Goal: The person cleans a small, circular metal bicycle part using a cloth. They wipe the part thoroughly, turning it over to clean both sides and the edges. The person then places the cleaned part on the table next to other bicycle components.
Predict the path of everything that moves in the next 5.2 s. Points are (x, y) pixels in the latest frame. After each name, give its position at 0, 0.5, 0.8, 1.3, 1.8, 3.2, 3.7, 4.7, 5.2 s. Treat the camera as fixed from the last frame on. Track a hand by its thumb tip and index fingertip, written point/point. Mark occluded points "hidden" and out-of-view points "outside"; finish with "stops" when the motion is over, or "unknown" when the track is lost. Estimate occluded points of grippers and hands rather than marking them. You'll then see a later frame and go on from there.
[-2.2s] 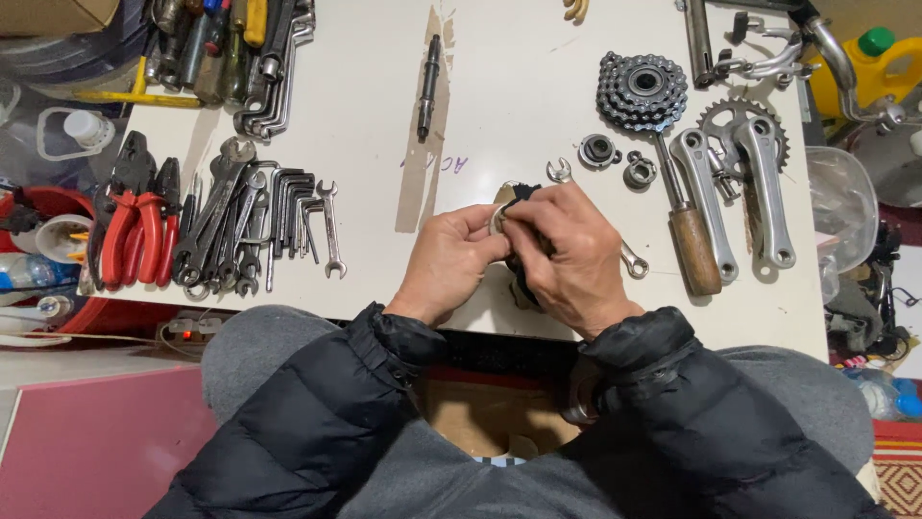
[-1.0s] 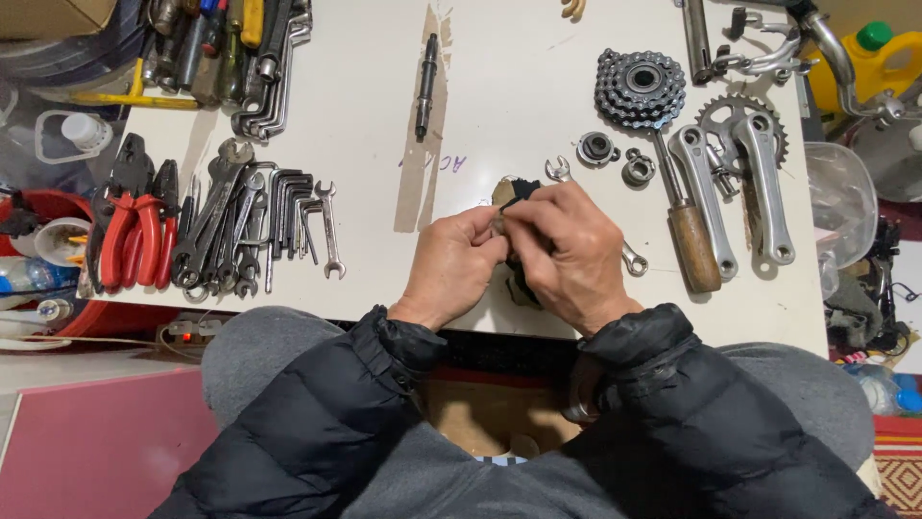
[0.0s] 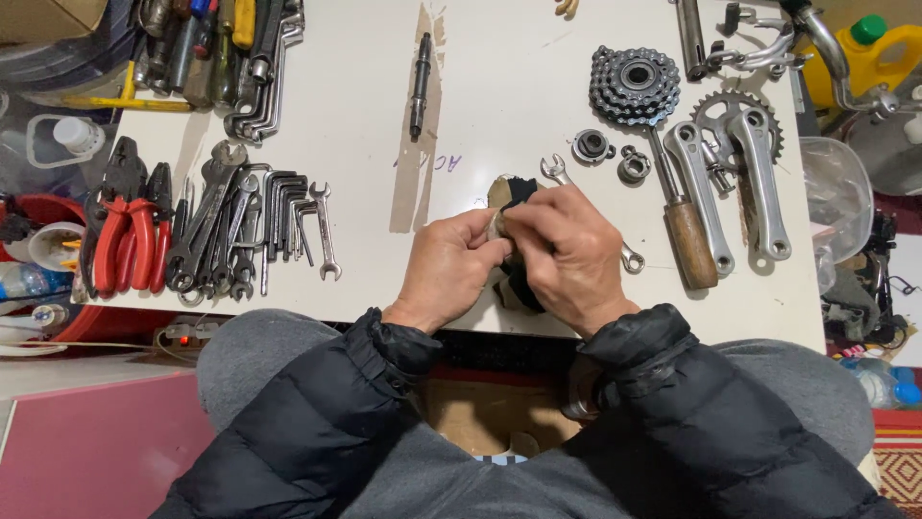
small round silver metal cup: (496, 225) (499, 210) (502, 207) (508, 224) (500, 222) (502, 237) (509, 232) (497, 237) (500, 231)
left hand: (498, 250)/(505, 220) (503, 207)/(507, 189) (501, 206)/(504, 186) (513, 228)/(515, 203) (508, 241)/(512, 214) (509, 257)/(513, 227) (514, 247)/(520, 214) (508, 257)/(518, 228) (506, 251)/(513, 218)
right hand: (515, 214)/(505, 221) (548, 191)/(549, 173) (531, 202)/(528, 183) (532, 209)/(536, 188) (518, 211)/(505, 208) (518, 221)/(510, 228) (544, 199)/(538, 195) (508, 229)/(502, 238) (521, 222)/(511, 222)

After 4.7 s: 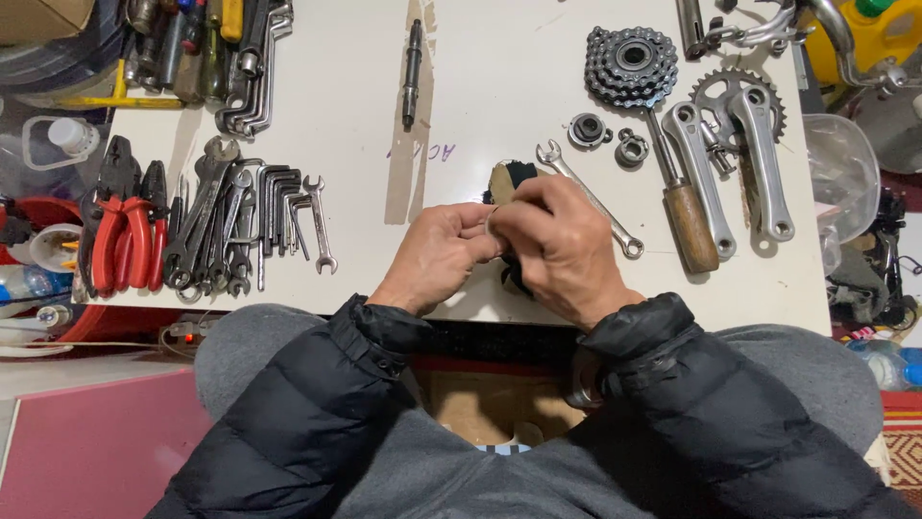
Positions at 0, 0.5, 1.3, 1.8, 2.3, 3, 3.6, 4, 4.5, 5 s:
small round silver metal cup: (491, 225) (494, 219) (506, 219) (497, 212) (497, 215) (491, 201) (495, 207) (495, 214) (491, 195) (488, 194)
black and tan cloth: (511, 223) (519, 234) (523, 249) (511, 234) (514, 235) (517, 238) (512, 248) (514, 239) (525, 236) (530, 214)
left hand: (502, 245)/(512, 215) (501, 239)/(507, 206) (509, 231)/(512, 203) (500, 239)/(503, 205) (507, 239)/(507, 208) (486, 198)/(492, 188) (492, 203)/(498, 192) (503, 218)/(507, 210) (488, 184)/(494, 182) (489, 191)/(484, 191)
right hand: (500, 216)/(494, 225) (513, 209)/(503, 209) (524, 199)/(525, 188) (496, 213)/(490, 219) (508, 196)/(511, 198) (522, 195)/(525, 187) (524, 206)/(525, 200) (510, 205)/(505, 206) (541, 189)/(543, 175) (541, 164)/(548, 154)

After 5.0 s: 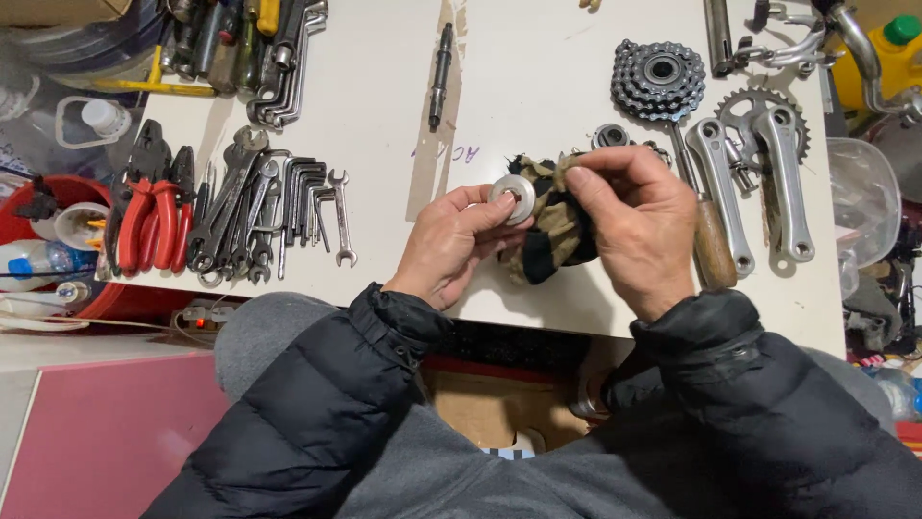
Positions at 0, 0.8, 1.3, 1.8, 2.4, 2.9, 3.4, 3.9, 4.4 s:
small round silver metal cup: (511, 199) (495, 185) hidden hidden hidden hidden hidden hidden hidden
black and tan cloth: (555, 221) (533, 227) (513, 189) (526, 205) (535, 218) (537, 215) stops
left hand: (514, 196)/(507, 195) (502, 194)/(497, 171) (505, 219)/(514, 220) (501, 235)/(505, 251) (516, 238)/(514, 255) (520, 235)/(512, 259) (526, 218)/(526, 232) (521, 229)/(529, 244) (514, 230)/(526, 247)
right hand: (569, 172)/(577, 162) (535, 248)/(536, 204) (509, 193)/(525, 154) (535, 179)/(533, 188) (549, 193)/(544, 208) (553, 182)/(549, 209) (563, 168)/(562, 195) (578, 180)/(565, 208) (576, 183)/(566, 205)

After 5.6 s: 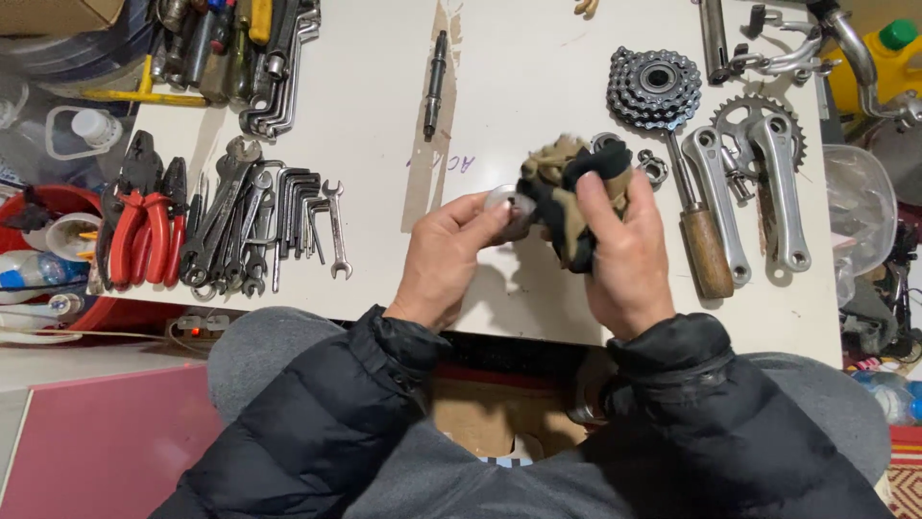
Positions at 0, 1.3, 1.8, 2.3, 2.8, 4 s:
small round silver metal cup: (510, 211) (518, 231) (510, 225) (502, 220) (496, 215) (496, 199)
black and tan cloth: (571, 195) (566, 216) (528, 242) (538, 244) (560, 254) (547, 256)
left hand: (510, 206)/(510, 190) (514, 218)/(522, 220) (505, 220)/(524, 223) (512, 218)/(528, 221) (487, 200)/(497, 206) (504, 225)/(500, 201)
right hand: (588, 171)/(588, 168) (556, 244)/(551, 165) (545, 258)/(520, 202) (549, 258)/(536, 219) (550, 279)/(539, 246) (555, 234)/(543, 218)

